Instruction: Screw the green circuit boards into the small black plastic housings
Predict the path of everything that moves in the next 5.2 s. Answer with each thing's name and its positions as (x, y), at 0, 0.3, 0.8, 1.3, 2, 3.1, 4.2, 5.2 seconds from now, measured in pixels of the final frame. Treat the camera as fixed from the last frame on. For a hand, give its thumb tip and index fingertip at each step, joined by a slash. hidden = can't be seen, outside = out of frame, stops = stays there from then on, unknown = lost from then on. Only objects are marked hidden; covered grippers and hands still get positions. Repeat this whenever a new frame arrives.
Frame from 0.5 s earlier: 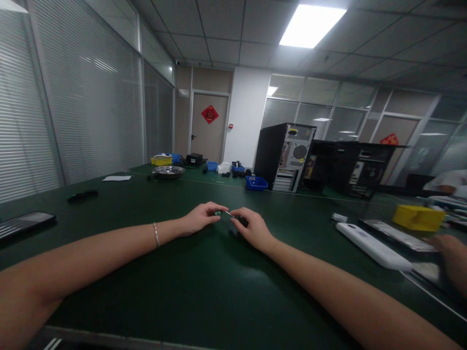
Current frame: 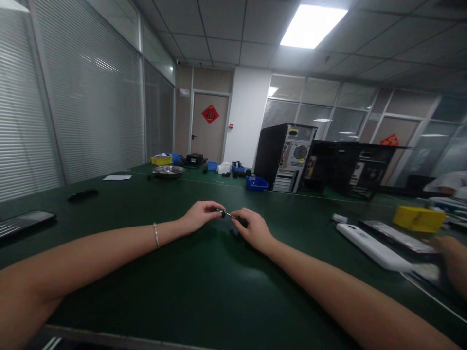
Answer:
black plastic housing with green circuit board: (221, 213) (221, 215) (223, 216) (223, 213) hidden (221, 225) (224, 220) (226, 217)
left hand: (223, 216)/(227, 211) (224, 218)/(228, 213) (224, 217)/(228, 212) (225, 213)/(228, 210) (230, 229)/(235, 234) (222, 236)/(231, 221) (226, 234)/(228, 218) (228, 219)/(230, 212)
right hand: (232, 221)/(231, 217) (232, 223)/(231, 218) (231, 221)/(229, 217) (231, 219)/(230, 216) (233, 218)/(231, 215) (236, 234)/(234, 228) (228, 222)/(229, 218) (228, 220)/(228, 215)

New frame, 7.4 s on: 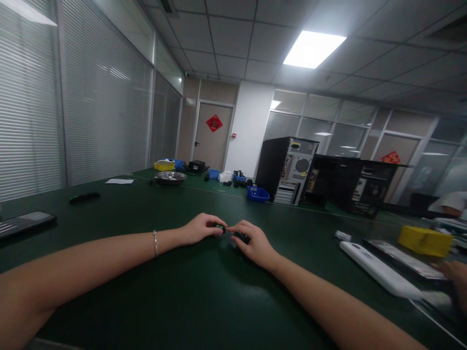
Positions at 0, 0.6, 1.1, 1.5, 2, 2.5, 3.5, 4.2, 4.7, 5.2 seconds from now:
left hand: (223, 233)/(229, 229) (224, 233)/(229, 229) (225, 233)/(230, 230) (225, 229)/(225, 222) (226, 232)/(223, 220) (224, 227)/(222, 216) (225, 232)/(232, 225) (226, 232)/(231, 228) (227, 231)/(231, 228) (228, 245)/(231, 251)

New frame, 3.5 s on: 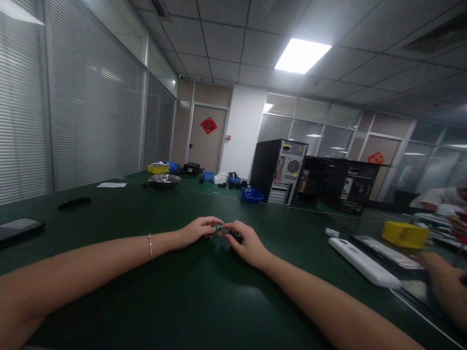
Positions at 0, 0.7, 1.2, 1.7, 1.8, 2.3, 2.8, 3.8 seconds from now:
black plastic housing with green circuit board: (217, 228) (219, 229) (219, 228) (218, 237) (217, 239) (216, 249) (217, 244) (216, 226)
left hand: (219, 232)/(226, 225) (220, 232)/(225, 228) (221, 231)/(225, 228) (222, 244)/(225, 250) (223, 246)/(227, 253) (225, 238)/(219, 240) (225, 257)/(225, 245) (217, 233)/(224, 220)

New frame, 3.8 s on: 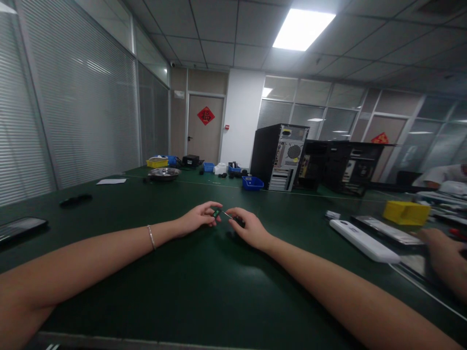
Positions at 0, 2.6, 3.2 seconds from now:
left hand: (216, 220)/(223, 208) (217, 235)/(223, 222) (220, 227)/(223, 216)

